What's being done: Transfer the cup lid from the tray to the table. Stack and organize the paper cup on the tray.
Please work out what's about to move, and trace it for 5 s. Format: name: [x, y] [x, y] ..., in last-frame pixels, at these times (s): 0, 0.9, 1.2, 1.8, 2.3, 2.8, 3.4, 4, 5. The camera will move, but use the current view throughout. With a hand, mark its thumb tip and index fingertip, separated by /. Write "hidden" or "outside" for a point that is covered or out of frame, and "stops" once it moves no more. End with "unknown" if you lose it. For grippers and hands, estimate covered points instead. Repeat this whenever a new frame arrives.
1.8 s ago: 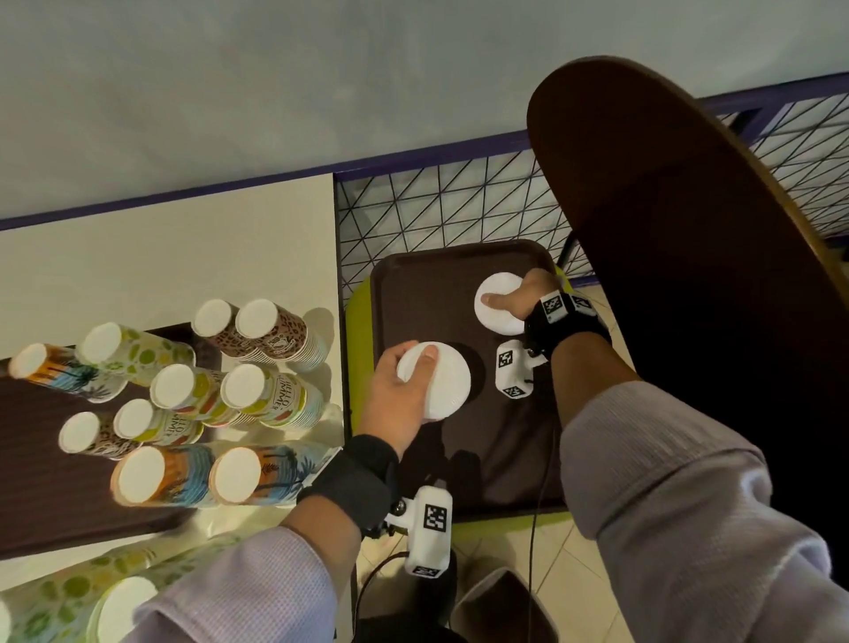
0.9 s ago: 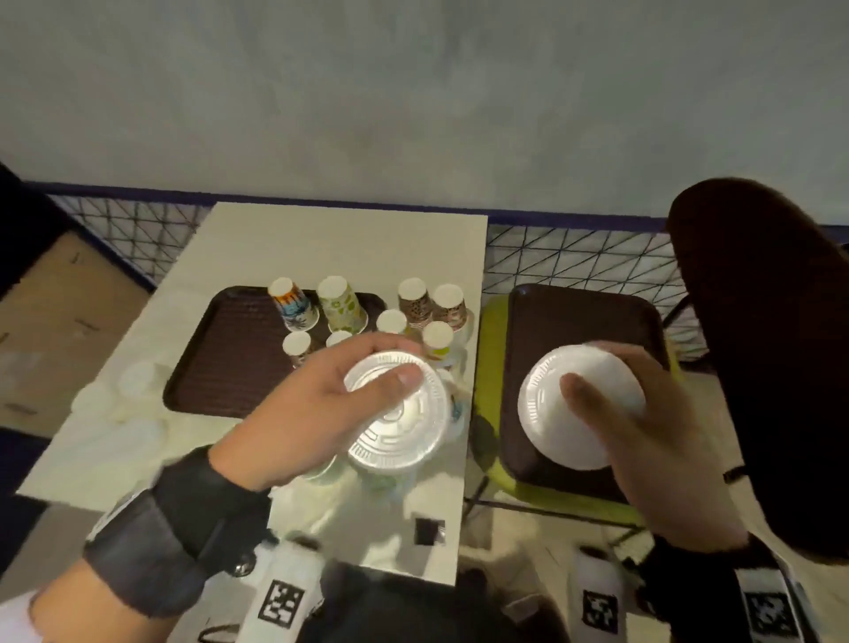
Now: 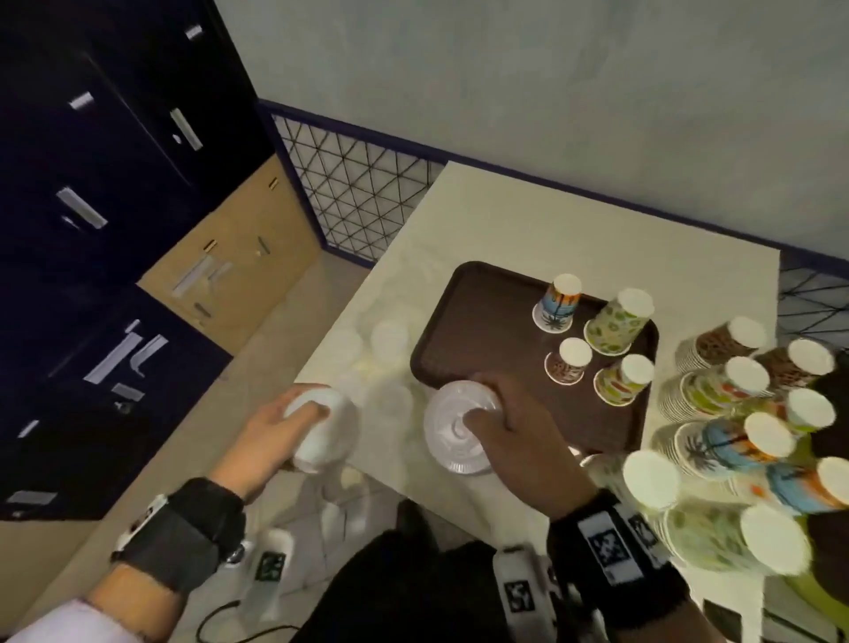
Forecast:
stack of large white lids: [322, 428] [369, 292] [376, 295] stops
stack of large translucent white lids: [463, 427] [425, 283] [419, 278] [411, 278] [417, 281] stops
stack of green citrus-print cups: [629, 477] [629, 477] [629, 477] [629, 477] [629, 477] [629, 477] [629, 477] [610, 480] [630, 462]
left hand: [326, 405]/[335, 390] [368, 277]/[353, 276] [375, 281]/[359, 284] [367, 285]/[363, 287] [359, 263]/[347, 262] [402, 278]/[413, 253] [601, 507]/[602, 423] [624, 515]/[616, 469] [633, 498]/[620, 452]
right hand: [471, 415]/[467, 387] [428, 274]/[438, 275] [422, 266]/[440, 267] [420, 273]/[428, 261] [420, 260]/[429, 241] [446, 347]/[431, 325] [690, 494]/[713, 445] [617, 504]/[632, 459] [639, 486]/[686, 416]

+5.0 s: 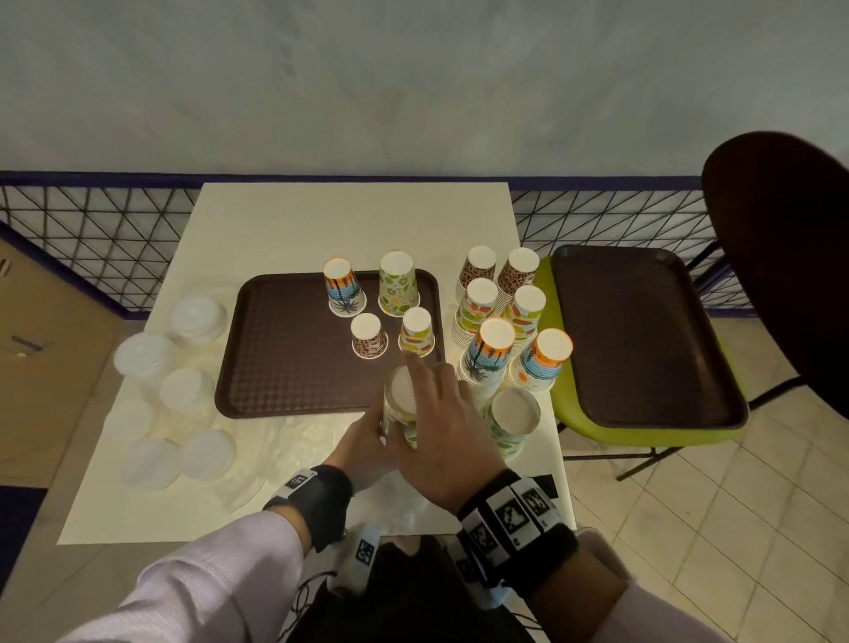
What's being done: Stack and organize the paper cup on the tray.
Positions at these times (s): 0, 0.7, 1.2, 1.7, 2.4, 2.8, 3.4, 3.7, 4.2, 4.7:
stack of green citrus-print cups: [403, 406] [409, 401] [414, 400] [394, 404] [297, 361] [271, 310] [281, 276] [310, 262] [352, 237] [391, 173]
stack of green citrus-print cups: [509, 419] [509, 419] [502, 426] [483, 415] [417, 224] [401, 228] [397, 266] [398, 287] stops
left hand: [417, 434]/[412, 399] [428, 454]/[415, 399] [432, 452]/[421, 401] [428, 449]/[402, 400] [343, 397]/[316, 356] [308, 343]/[289, 305] [312, 316]/[298, 279] [326, 314]/[316, 266] [338, 320]/[315, 253] [314, 384]/[311, 350]
right hand: [392, 425]/[409, 350] [508, 464]/[554, 412] [476, 455]/[510, 408] [466, 454]/[496, 402] [371, 259]/[416, 232] [369, 246]/[417, 218] [369, 269]/[414, 239] [306, 294]/[328, 252] [322, 278]/[359, 234] [361, 203]/[404, 172]

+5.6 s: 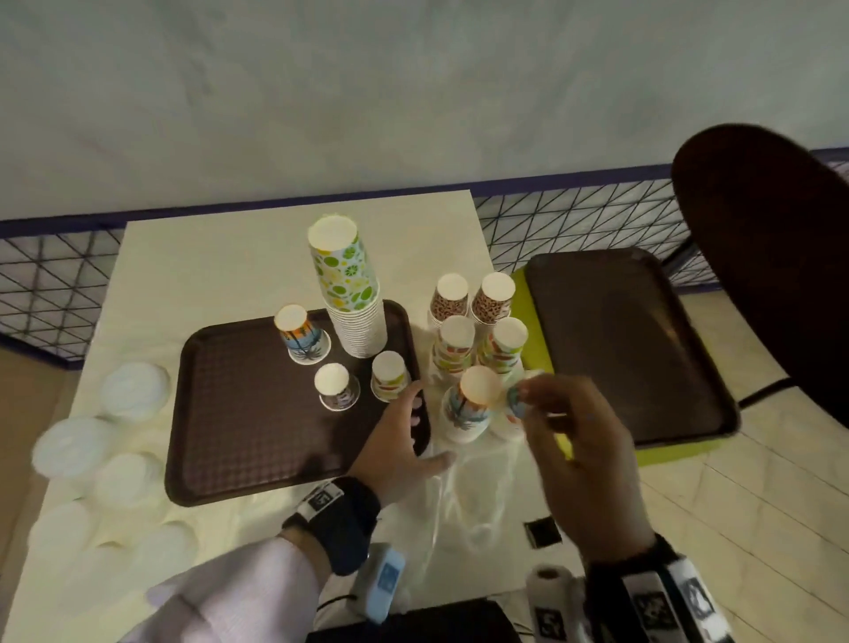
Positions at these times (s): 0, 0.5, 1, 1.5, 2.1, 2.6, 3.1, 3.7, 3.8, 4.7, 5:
stack of blue-orange palm-print cups: [470, 402] [472, 399] [477, 400] [475, 407] [364, 432] [126, 413] [100, 370] [126, 354] [148, 354] [215, 249] [242, 278]
stack of blue-orange palm-print cups: [517, 402] [536, 396] [522, 400] [533, 398] [542, 372] [269, 304] [269, 292] [291, 342] stops
left hand: [455, 456]/[427, 379] [493, 425]/[468, 385] [499, 423]/[467, 381] [489, 435]/[469, 384] [419, 462]/[389, 427] [187, 442]/[162, 399] [141, 409]/[136, 364] [173, 389]/[159, 346] [194, 393]/[177, 339] [246, 491]/[236, 452] [320, 534]/[326, 478]
right hand: [527, 414]/[527, 394] [519, 420]/[540, 367] [506, 426]/[521, 377] [512, 430]/[534, 376] [504, 434]/[529, 373] [233, 345]/[277, 283] [240, 323]/[277, 285] [230, 379]/[237, 327] [192, 388]/[209, 333] [193, 298]/[236, 242] [221, 314]/[262, 271]

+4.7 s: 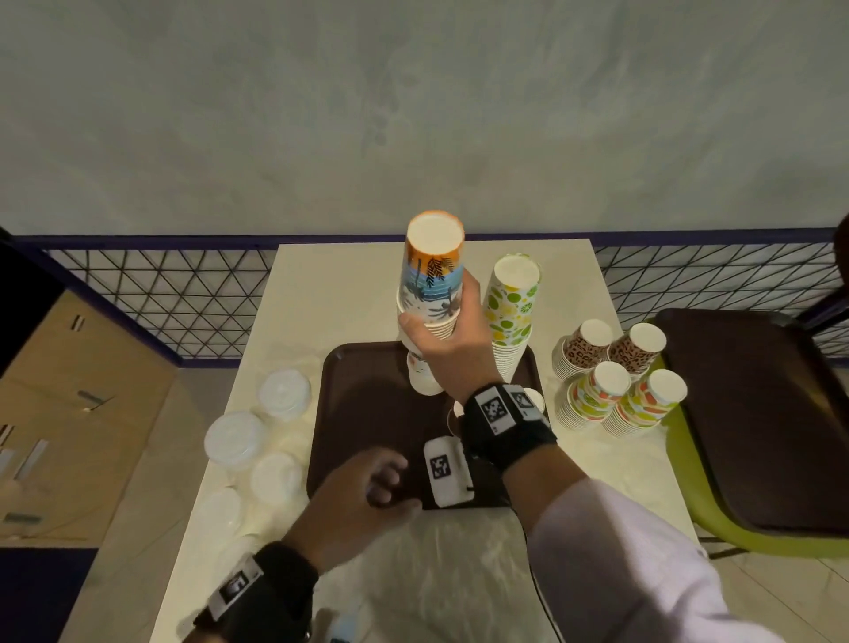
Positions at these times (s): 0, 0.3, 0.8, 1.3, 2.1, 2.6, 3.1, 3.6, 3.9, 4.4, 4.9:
stack of blue-orange palm-print cups: [431, 278] [417, 305] [424, 320] stops
stack of colorful striped cups: [593, 392] [593, 392] [593, 392] [595, 397] [593, 393] [604, 392] [609, 418] [516, 453] [484, 448] [486, 418] [586, 400]
stack of colorful striped cups: [645, 402] [645, 402] [645, 402] [645, 402] [643, 402] [659, 393] [712, 415] [585, 389] [529, 383] [521, 419] [521, 419]
left hand: [420, 507]/[409, 467] [484, 565]/[481, 508] [576, 537]/[557, 491] [628, 428]/[618, 395] [629, 414]/[597, 372] [646, 415]/[605, 373] [659, 450]/[625, 406] [581, 485]/[520, 439] [533, 479]/[491, 433] [522, 448]/[495, 403] [573, 477]/[536, 393]
right hand: [404, 319]/[440, 273] [396, 336]/[428, 300] [534, 405]/[530, 387] [687, 431]/[709, 399] [631, 423]/[643, 388] [645, 415]/[663, 388] [696, 440]/[709, 407] [589, 422]/[604, 378] [532, 408]/[547, 366] [566, 439]/[579, 400] [570, 437]/[584, 378]

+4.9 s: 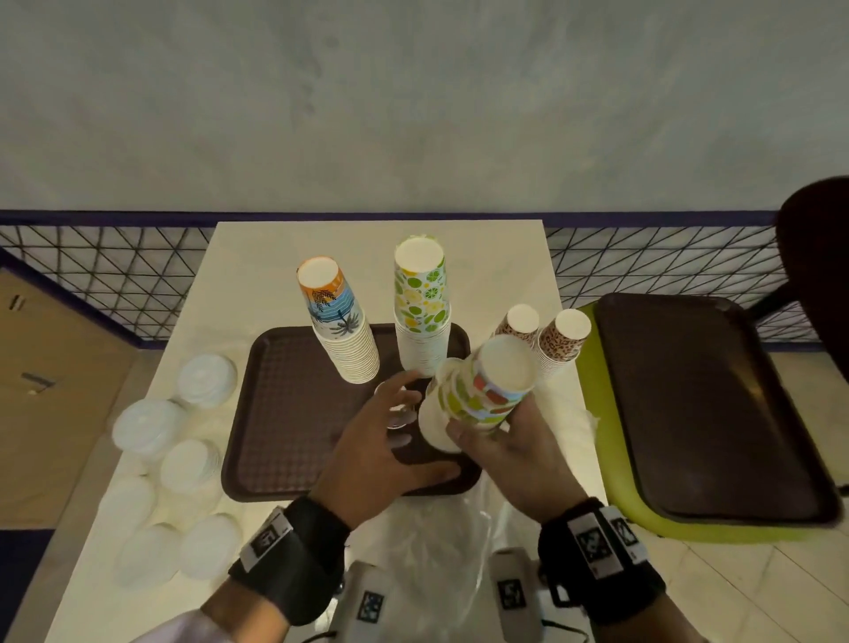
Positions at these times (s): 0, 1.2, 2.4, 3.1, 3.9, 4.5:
stack of colorful striped cups: [478, 391] [453, 371] stops
stack of leopard-print cups: [516, 327] [516, 335] [566, 410] [288, 456] [272, 420] [309, 419]
stack of leopard-print cups: [561, 339] [560, 338] [664, 392] [395, 442] [389, 384] [385, 395]
left hand: [455, 471]/[427, 383] [545, 346]/[481, 326] [595, 437]/[586, 386] [314, 498]/[287, 427] [280, 452]/[263, 395] [321, 462]/[307, 392]
right hand: [451, 430]/[473, 368] [565, 361]/[583, 317] [648, 413]/[666, 373] [357, 478]/[396, 419] [352, 404]/[389, 372] [297, 449]/[319, 390]

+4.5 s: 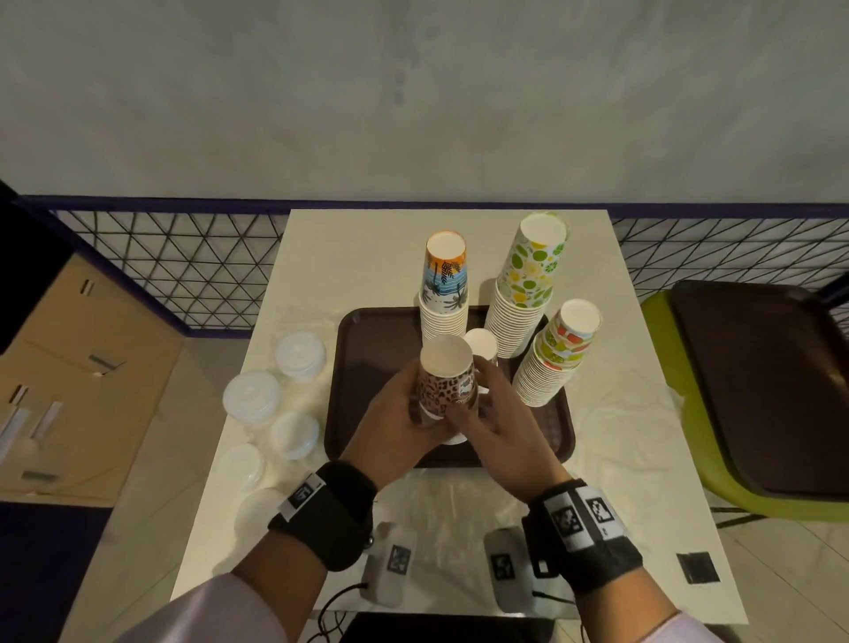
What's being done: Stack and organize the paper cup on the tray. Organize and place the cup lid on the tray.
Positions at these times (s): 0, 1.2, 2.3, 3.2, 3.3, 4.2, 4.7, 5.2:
stack of leopard-print cups: [447, 382] [480, 344] stops
stack of small translucent lids: [322, 508] [322, 508] [309, 513] [333, 481] [353, 461] [371, 428] [374, 430] [376, 432]
stack of small translucent lids: [260, 513] [260, 513] [262, 527] [274, 534] [274, 536] [306, 479] [368, 425] [372, 419]
left hand: [463, 421]/[447, 355] [271, 507]/[244, 453] [287, 553]/[270, 492] [301, 556]/[268, 510] [300, 557]/[270, 511] [335, 497]/[302, 450] [393, 460]/[367, 392] [356, 412]/[356, 400]
right hand: [449, 406]/[461, 353] [467, 379]/[516, 335] [308, 547]/[296, 488] [321, 516]/[325, 452] [340, 491]/[347, 430] [360, 460]/[369, 391] [364, 436]/[365, 413] [367, 417]/[375, 404]

